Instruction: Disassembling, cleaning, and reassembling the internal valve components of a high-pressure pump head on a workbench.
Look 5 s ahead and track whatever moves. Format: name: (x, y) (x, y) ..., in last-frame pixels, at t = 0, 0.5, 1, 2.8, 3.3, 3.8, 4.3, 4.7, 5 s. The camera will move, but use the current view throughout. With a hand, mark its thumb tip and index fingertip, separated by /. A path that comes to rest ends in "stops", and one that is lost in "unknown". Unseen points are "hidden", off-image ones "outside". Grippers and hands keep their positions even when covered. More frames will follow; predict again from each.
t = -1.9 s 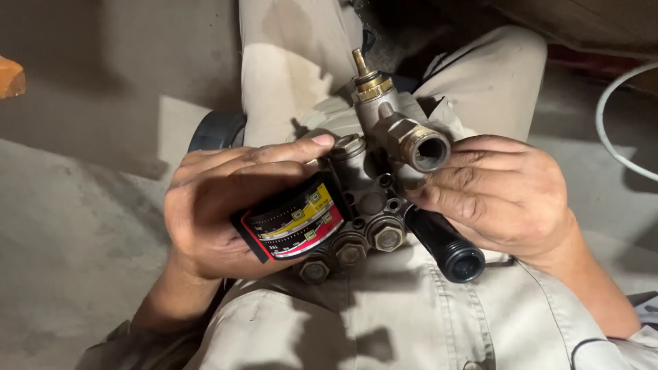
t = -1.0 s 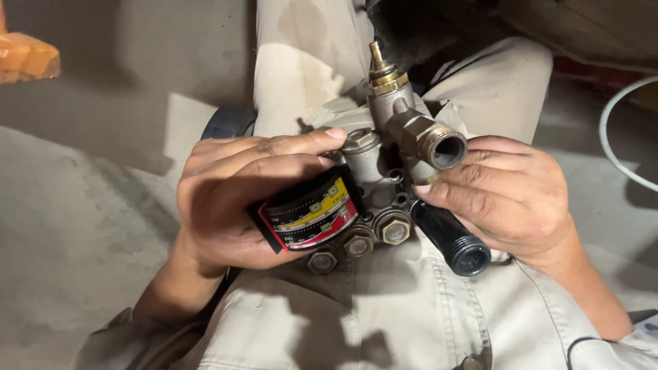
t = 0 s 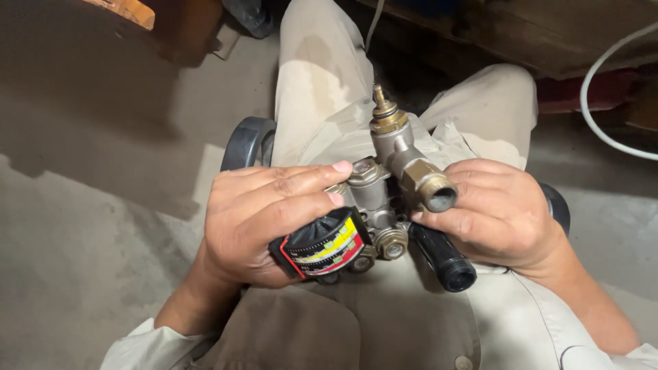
metal pump head with pressure gauge: (378, 211) (387, 262) (410, 287) (417, 284) (436, 287) (426, 264) (411, 155) (416, 147) (421, 143)
left hand: (349, 245)/(334, 201) (316, 269)/(332, 264) (315, 294)/(338, 285) (336, 283)/(336, 272) (365, 280)/(364, 265) (328, 263)/(345, 207) (377, 150)/(358, 113) (386, 145)/(361, 103) (401, 145)/(372, 98)
right hand: (433, 218)/(420, 214) (480, 284)/(470, 265) (522, 283)/(495, 253) (519, 313)/(498, 294) unknown

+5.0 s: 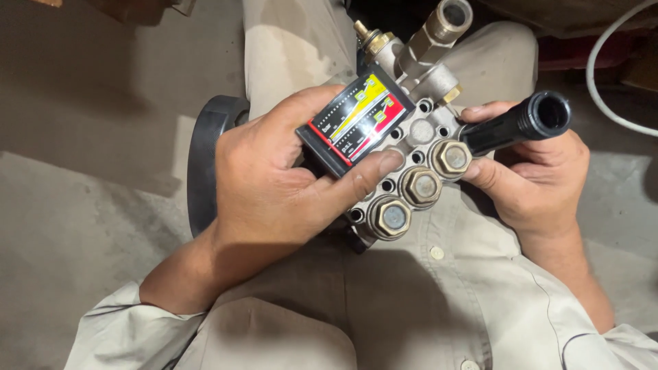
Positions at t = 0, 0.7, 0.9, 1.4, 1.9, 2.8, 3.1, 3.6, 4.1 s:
metal pump head with pressure gauge: (415, 139) (424, 156) (420, 154) (425, 145) (424, 149) (415, 152) (414, 156) (394, 129) (398, 99)
left hand: (393, 152)/(355, 92) (389, 181)/(364, 132) (382, 192)/(359, 135) (385, 179)/(371, 126) (365, 209)/(374, 146) (368, 189)/(357, 132) (353, 202)/(348, 135) (330, 112)/(343, 87) (345, 108)/(369, 97)
right hand: (457, 165)/(473, 119) (464, 185)/(485, 143) (455, 183)/(482, 148) (463, 174)/(481, 133) (454, 156)/(480, 144) (447, 172)/(468, 143) (460, 166)/(472, 148) (483, 171)/(494, 93) (546, 59)/outside

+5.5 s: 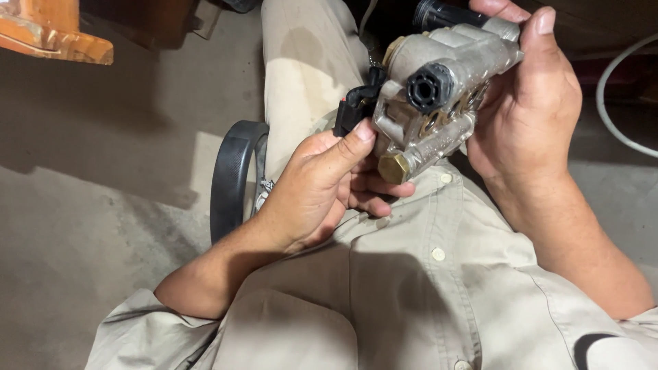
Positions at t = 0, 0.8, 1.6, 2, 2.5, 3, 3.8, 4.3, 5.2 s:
metal pump head with pressure gauge: (437, 92) (438, 88) (424, 106) (412, 104) (425, 108) (422, 102) (405, 74) (396, 68) (390, 71)
left hand: (369, 127)/(404, 155) (374, 134)/(389, 156) (330, 143)/(393, 146) (310, 132)/(390, 148) (330, 147)/(399, 161) (319, 138)/(398, 161) (330, 121)/(383, 143) (333, 151)/(353, 140) (347, 155)/(364, 48)
right hand: (551, 16)/(481, 7) (554, 19)/(487, 18) (548, 55)/(506, 21) (504, 86)/(514, 3) (446, 111)/(507, 17) (483, 87)/(511, 13) (452, 35)/(450, 1) (447, 26)/outside (435, 44)/(423, 3)

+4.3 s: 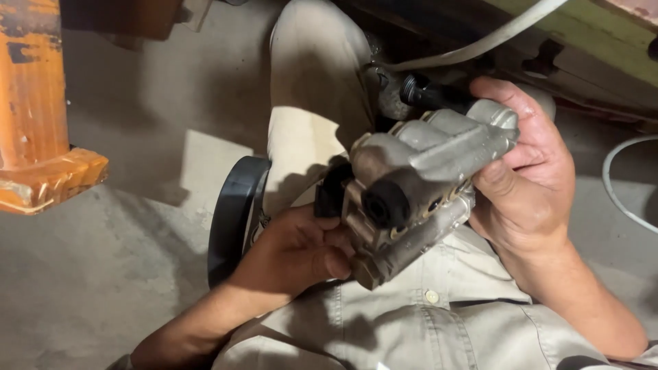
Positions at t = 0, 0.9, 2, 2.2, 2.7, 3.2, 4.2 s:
metal pump head with pressure gauge: (422, 185) (417, 203) (433, 248) (433, 245) (432, 233) (437, 249) (386, 227)
left hand: (353, 271)/(370, 242) (380, 347)/(393, 177) (429, 334)/(401, 222) (430, 330)/(402, 220) (428, 320)/(400, 216) (430, 341)/(398, 212) (347, 344)/(317, 174)
right hand: (484, 169)/(482, 87) (467, 179)/(452, 98) (451, 234)/(443, 223) (471, 216)/(445, 228) (453, 242)/(448, 230) (501, 250)/(506, 247) (456, 256)/(483, 191)

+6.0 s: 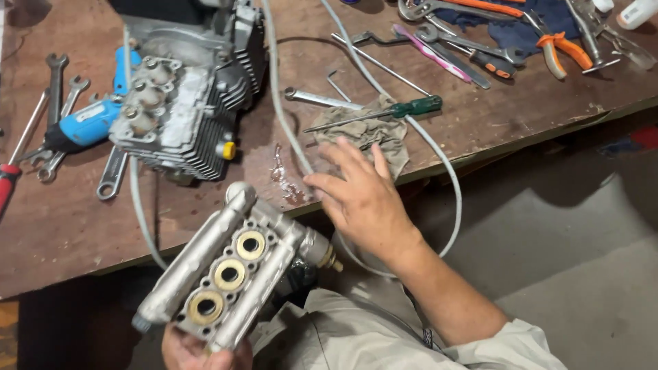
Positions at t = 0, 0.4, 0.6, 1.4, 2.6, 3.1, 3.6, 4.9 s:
metal pump head with pressure gauge: hidden (293, 182) (304, 171) (307, 143) stops
right hand: (316, 198)/(307, 181) (357, 168)/(352, 144) (373, 155)/(363, 129) (375, 200)/(377, 169) unknown

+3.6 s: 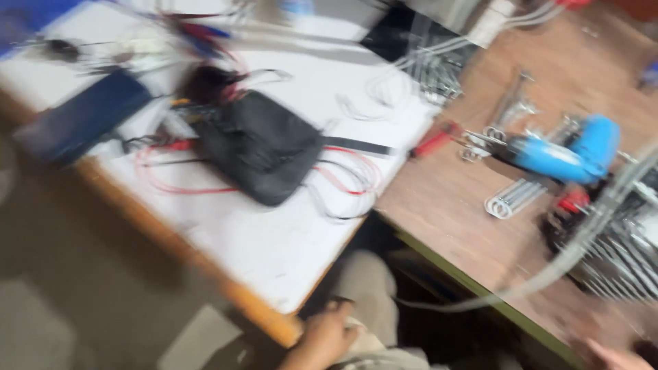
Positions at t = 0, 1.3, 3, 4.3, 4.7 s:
left hand: (362, 332)/(352, 310) (364, 310)/(360, 292) unknown

